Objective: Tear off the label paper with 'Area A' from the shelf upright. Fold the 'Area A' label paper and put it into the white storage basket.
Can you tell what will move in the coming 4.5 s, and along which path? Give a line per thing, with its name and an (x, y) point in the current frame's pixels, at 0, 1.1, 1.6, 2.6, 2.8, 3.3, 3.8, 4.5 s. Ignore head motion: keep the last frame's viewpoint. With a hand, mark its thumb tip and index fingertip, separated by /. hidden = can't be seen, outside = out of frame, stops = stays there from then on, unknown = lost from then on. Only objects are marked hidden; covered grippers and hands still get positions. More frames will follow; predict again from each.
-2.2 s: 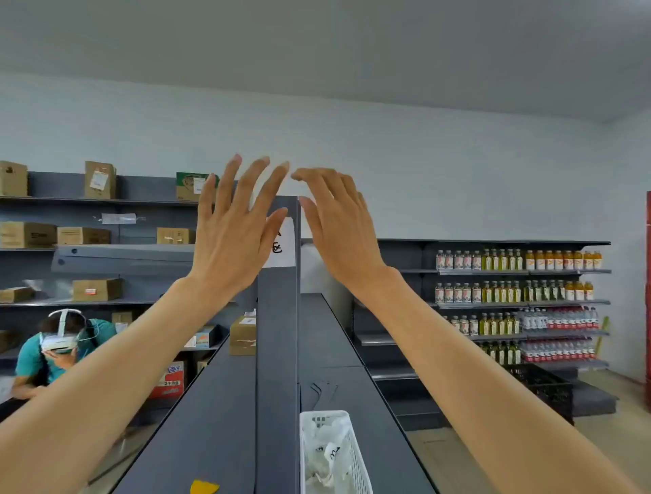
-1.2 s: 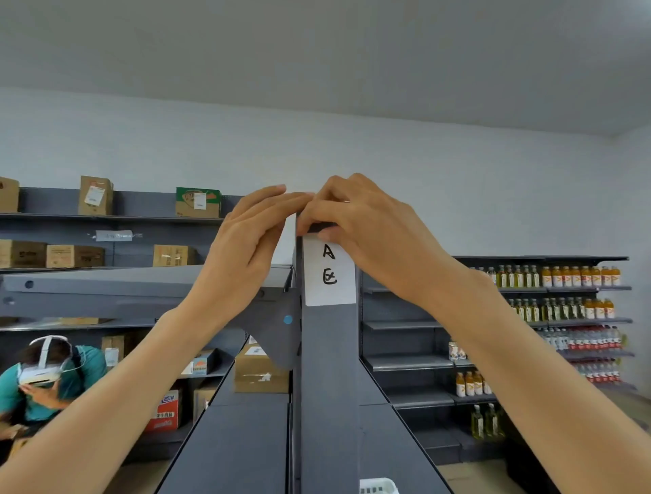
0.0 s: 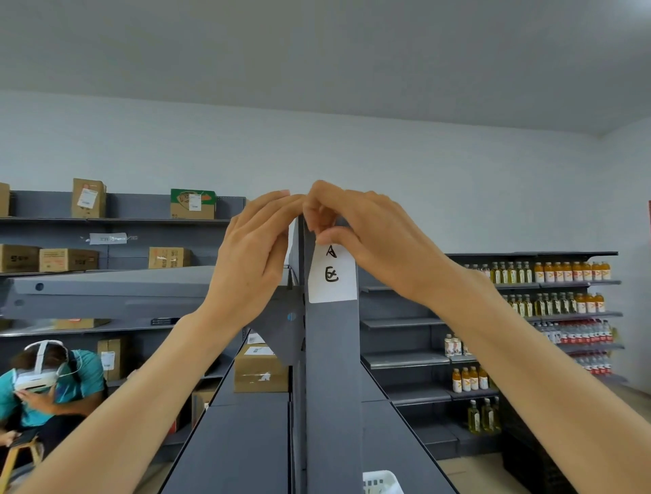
white paper label marked 'A区': (332, 267) (374, 259) (389, 288) (457, 337) (498, 338) (474, 419) (427, 468) outside
left hand: (281, 230)/(307, 204) (346, 250)/(341, 238) (369, 285)/(377, 260) (458, 313)/(475, 337) (471, 318)/(486, 338) (465, 395)/(478, 407) (431, 463)/(435, 465) outside
right hand: (327, 231)/(316, 224) (375, 264)/(384, 248) (385, 285)/(377, 262) (444, 324)/(429, 302) (475, 324)/(490, 322) (464, 413)/(454, 400) (427, 476)/(422, 470) outside

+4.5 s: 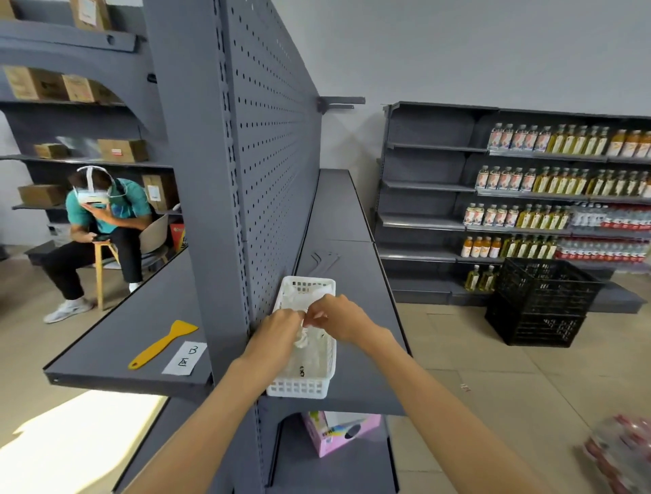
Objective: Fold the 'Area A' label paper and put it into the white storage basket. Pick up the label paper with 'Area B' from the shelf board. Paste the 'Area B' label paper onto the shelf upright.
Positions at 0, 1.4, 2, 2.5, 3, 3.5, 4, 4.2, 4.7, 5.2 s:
white paper label marked 'B区': (185, 358) (185, 358) (192, 361) (161, 334) (112, 268) (163, 275) (222, 299) (222, 305) (216, 301) (224, 309)
left hand: (279, 328)/(302, 317) (175, 361)/(185, 340) (185, 358)/(190, 340) (172, 322)/(169, 316) (127, 246)/(129, 248) (180, 244)/(179, 251) (243, 281)/(240, 269) (249, 284)/(244, 269) (238, 279)/(234, 276) (242, 290)/(236, 291)
right hand: (312, 321)/(306, 324) (189, 350)/(184, 338) (197, 358)/(208, 343) (178, 319)/(175, 316) (143, 243)/(141, 246) (204, 248)/(197, 255) (257, 271)/(252, 277) (253, 274)/(253, 281) (250, 280)/(246, 286) (250, 288)/(254, 297)

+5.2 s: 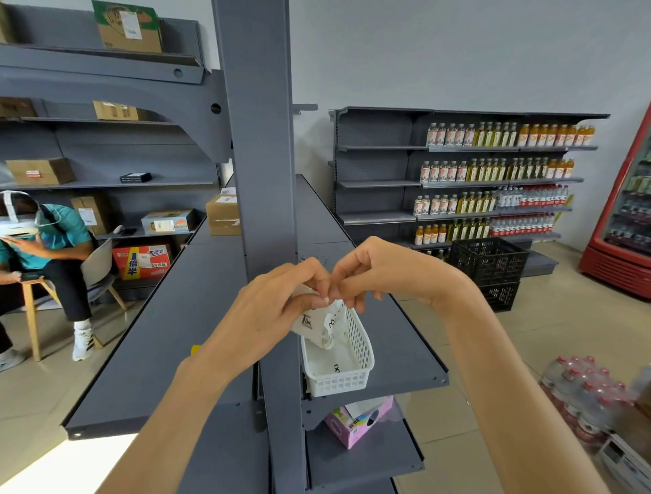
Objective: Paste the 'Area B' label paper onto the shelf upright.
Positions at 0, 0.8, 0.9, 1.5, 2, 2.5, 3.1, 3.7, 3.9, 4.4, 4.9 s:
white paper label marked 'B区': (312, 316) (307, 298) (308, 295) (311, 293) (325, 283) (334, 273) (332, 266) (322, 260) (315, 253) (303, 219) (251, 105)
left hand: (326, 296)/(324, 297) (324, 282)/(322, 285) (325, 284)/(323, 285) (320, 284)/(320, 293) (315, 278)/(322, 278) (302, 271)/(309, 269) (303, 265)/(309, 262) (298, 258)/(302, 259) (290, 248)/(300, 251) (277, 199)/(276, 182) (223, 66)/(219, 69)
right hand: (330, 293)/(330, 301) (331, 278)/(331, 288) (333, 279)/(332, 290) (336, 286)/(331, 295) (340, 299)/(332, 306) (344, 335)/(346, 339) (333, 324)/(342, 320) (338, 250)/(346, 242) (292, 273)/(316, 235) (308, 213)/(320, 163) (282, 71)/(278, 67)

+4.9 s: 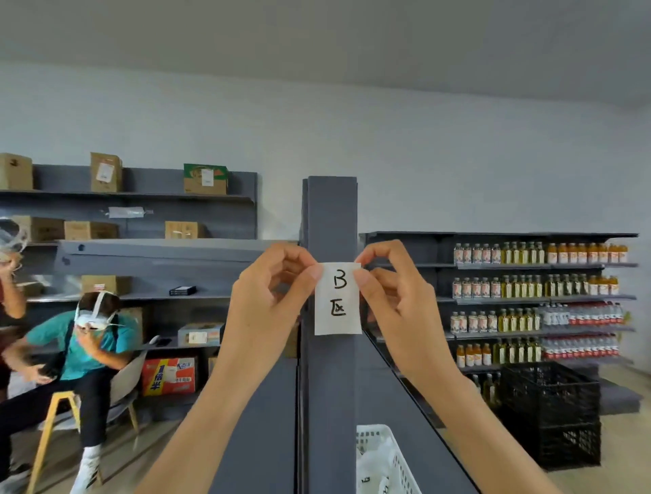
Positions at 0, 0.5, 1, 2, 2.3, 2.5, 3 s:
white paper label marked 'B区': (338, 297) (336, 239) stops
left hand: (317, 267)/(315, 272) (318, 207)/(312, 212) (320, 210)/(311, 212) (329, 262)/(316, 225) (326, 233)/(319, 185) (314, 243)/(304, 199) (325, 271)/(316, 224)
right hand: (360, 269)/(360, 270) (355, 208)/(358, 216) (345, 214)/(356, 214) (339, 265)/(361, 210) (338, 226)/(359, 176) (367, 229)/(387, 186) (332, 280)/(348, 224)

